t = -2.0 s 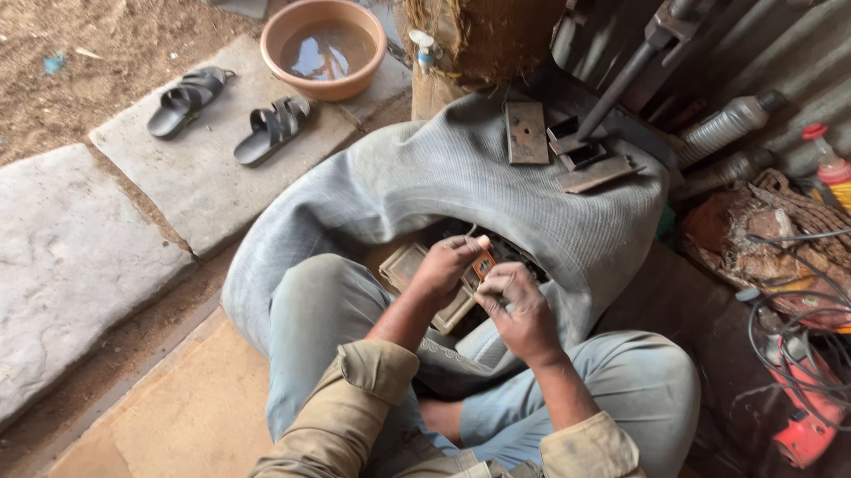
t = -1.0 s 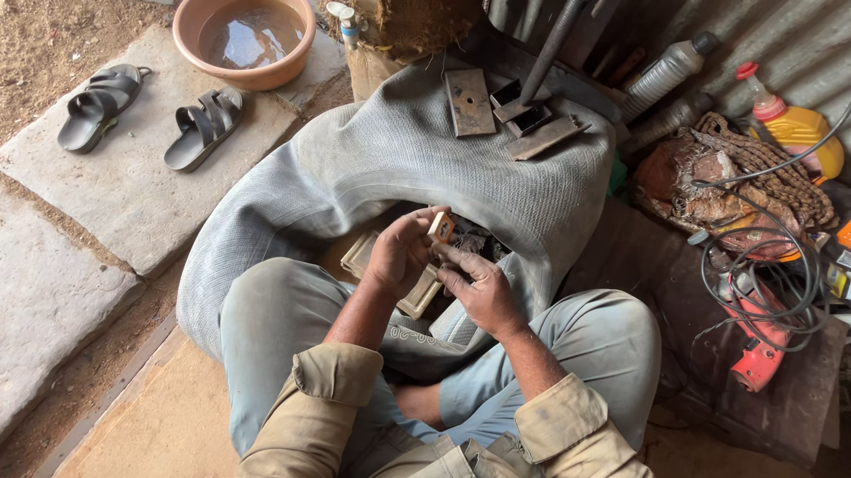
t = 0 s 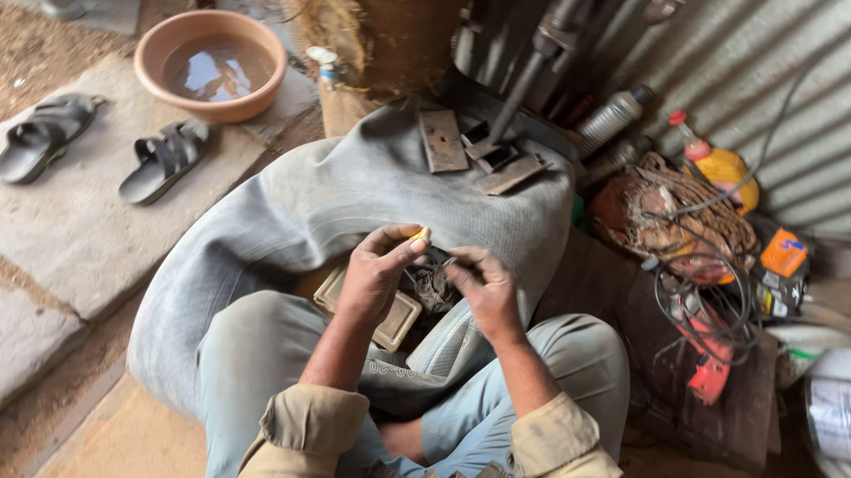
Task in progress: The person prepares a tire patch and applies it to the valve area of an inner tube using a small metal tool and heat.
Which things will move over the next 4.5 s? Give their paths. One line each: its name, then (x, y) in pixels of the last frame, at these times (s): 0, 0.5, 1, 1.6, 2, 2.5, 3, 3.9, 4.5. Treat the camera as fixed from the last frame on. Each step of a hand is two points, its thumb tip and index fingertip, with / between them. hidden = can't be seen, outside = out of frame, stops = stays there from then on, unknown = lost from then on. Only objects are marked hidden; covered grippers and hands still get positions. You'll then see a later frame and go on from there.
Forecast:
matchstick: (451, 260) (440, 239) (433, 234) (433, 236) (440, 229) (435, 231) (434, 236) (439, 238) (436, 248)
left hand: (417, 244)/(416, 229) (417, 245)/(403, 227) (415, 244)/(397, 232) (416, 245)/(399, 233) (417, 244)/(400, 234) (417, 244)/(398, 237) stops
right hand: (450, 271)/(451, 259) (445, 244)/(448, 240) (436, 234)/(436, 227) (441, 240)/(440, 233) (445, 234)/(446, 228) (441, 237)/(443, 230) (441, 241)/(443, 236) (445, 242)/(446, 234) (441, 256)/(445, 255)

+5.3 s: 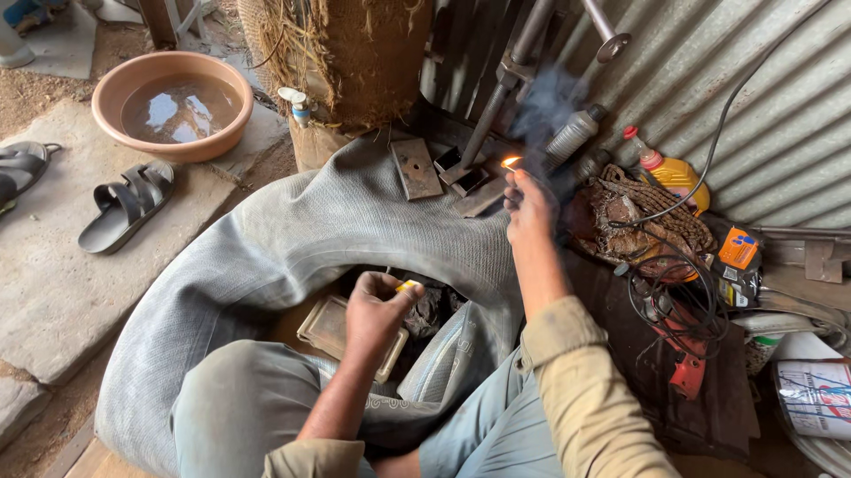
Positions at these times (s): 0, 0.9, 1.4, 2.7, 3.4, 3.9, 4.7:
matchstick: (511, 167) (484, 180) (473, 179) hidden hidden hidden hidden
beige plastic lidded box: (340, 335) (340, 335) (340, 335) (340, 335) (347, 338) (351, 330) (360, 322)
left hand: (418, 288)/(396, 288) (434, 288)/(411, 291) (434, 289)/(410, 291) (431, 322)/(417, 321) (352, 372)/(346, 373) (334, 358)/(325, 325) (382, 364)/(376, 353)
right hand: (519, 175)/(520, 173) (489, 179)/(492, 180) (478, 180)/(481, 181) (476, 177)/(480, 181) (476, 175)/(479, 179) (477, 175)/(479, 178) (535, 205)/(532, 198)

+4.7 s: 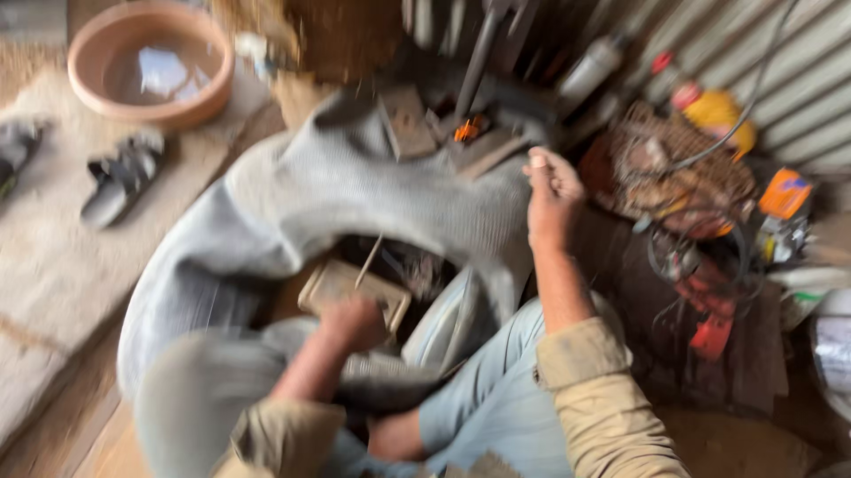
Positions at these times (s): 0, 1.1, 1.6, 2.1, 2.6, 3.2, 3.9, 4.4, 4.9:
beige plastic lidded box: (351, 296) (392, 315) stops
left hand: (381, 334)/(377, 323) (411, 304)/(407, 300) (433, 271)/(430, 245) (441, 189)/(424, 158) (452, 191)/(439, 164) (480, 185)/(476, 177) (484, 175)/(469, 175) (478, 178)/(468, 176) (446, 180)/(391, 133)
right hand: (538, 161)/(536, 151) (428, 317)/(428, 304) (422, 316)/(419, 305) (422, 317)/(420, 304) (494, 226)/(488, 231) (528, 170)/(524, 147) (498, 172)/(515, 143) stops

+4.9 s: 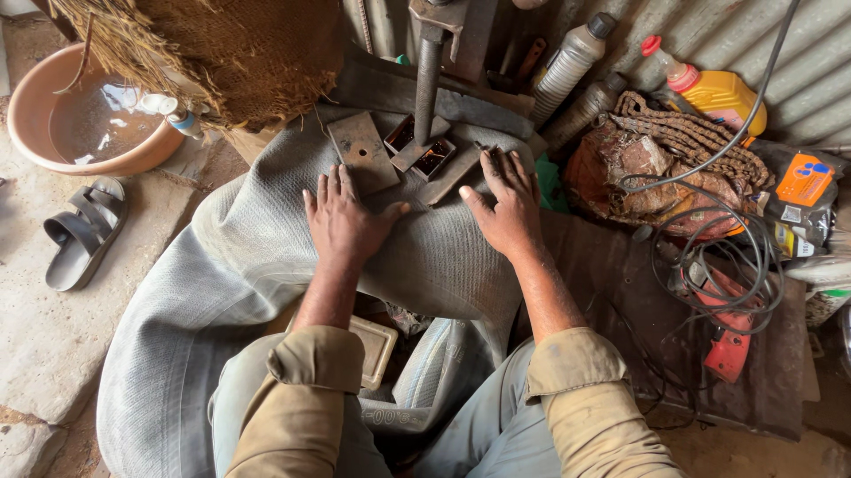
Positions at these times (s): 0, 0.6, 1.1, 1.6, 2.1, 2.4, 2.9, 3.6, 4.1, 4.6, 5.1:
left hand: (404, 206)/(335, 160) (392, 210)/(336, 158) (391, 207)/(318, 164) (392, 214)/(323, 149) (392, 213)/(325, 160) (391, 213)/(324, 168) (393, 214)/(328, 170) (393, 213)/(325, 167) (389, 215)/(319, 167) (374, 221)/(317, 166) (377, 216)/(328, 165)
right hand: (462, 190)/(485, 150) (442, 204)/(486, 150) (435, 201)/(485, 144) (434, 201)/(492, 145) (433, 204)/(490, 148) (435, 206)/(491, 147) (435, 204)/(491, 149) (434, 202)/(487, 146) (435, 211)/(487, 153) stops

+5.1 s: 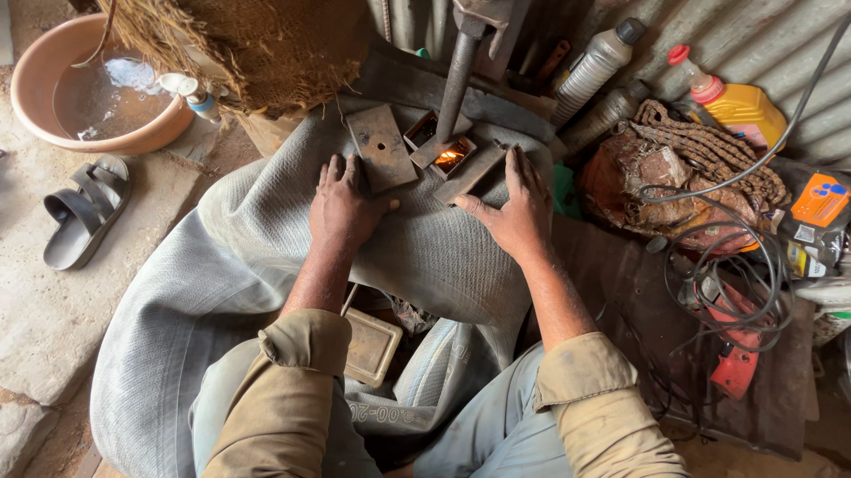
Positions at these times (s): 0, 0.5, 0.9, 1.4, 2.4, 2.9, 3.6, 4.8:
thin metal rod: hidden hidden hidden hidden hidden (570, 128) (529, 146) (481, 151)
left hand: (395, 205)/(348, 150) (396, 204)/(348, 145) (396, 204)/(349, 145) (392, 204)/(343, 147) (390, 201)/(340, 143) (405, 205)/(348, 141) (416, 212)/(341, 145) (423, 207)/(342, 144)
right hand: (458, 203)/(515, 147) (457, 203)/(514, 148) (489, 176)/(522, 151) (541, 29)/(540, 19) unknown

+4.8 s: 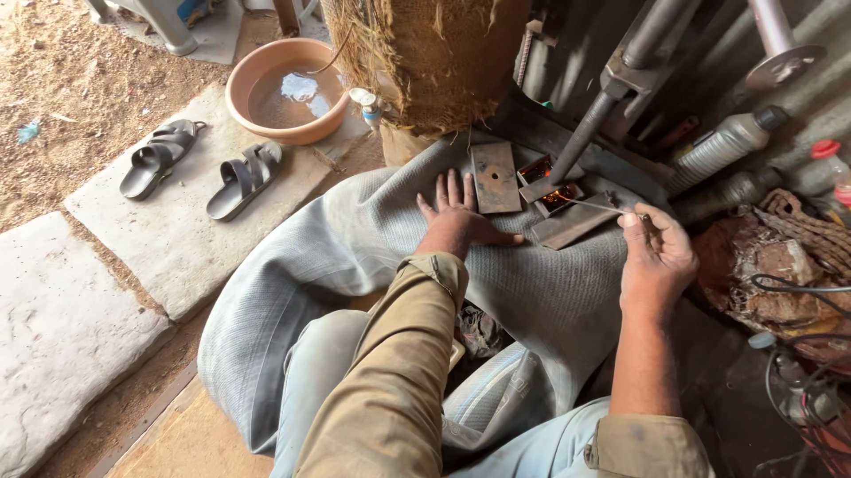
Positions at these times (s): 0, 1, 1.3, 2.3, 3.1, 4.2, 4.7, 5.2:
thin metal rod: (594, 204) (600, 204) (613, 202) (629, 201) (617, 203) (623, 200) (610, 202) (603, 206)
left hand: (521, 243)/(462, 173) (518, 245)/(458, 173) (517, 244)/(461, 170) (515, 143)/(507, 131) (508, 139)/(500, 130) (506, 230)/(462, 150) (505, 231)/(474, 150) (502, 233)/(470, 154)
right hand: (628, 215)/(639, 204) (634, 216)/(642, 208) (642, 212)/(649, 205) (652, 206)/(659, 200) (649, 211)/(656, 203) (650, 207)/(657, 199) (638, 209)/(646, 200) (626, 213)/(631, 206)

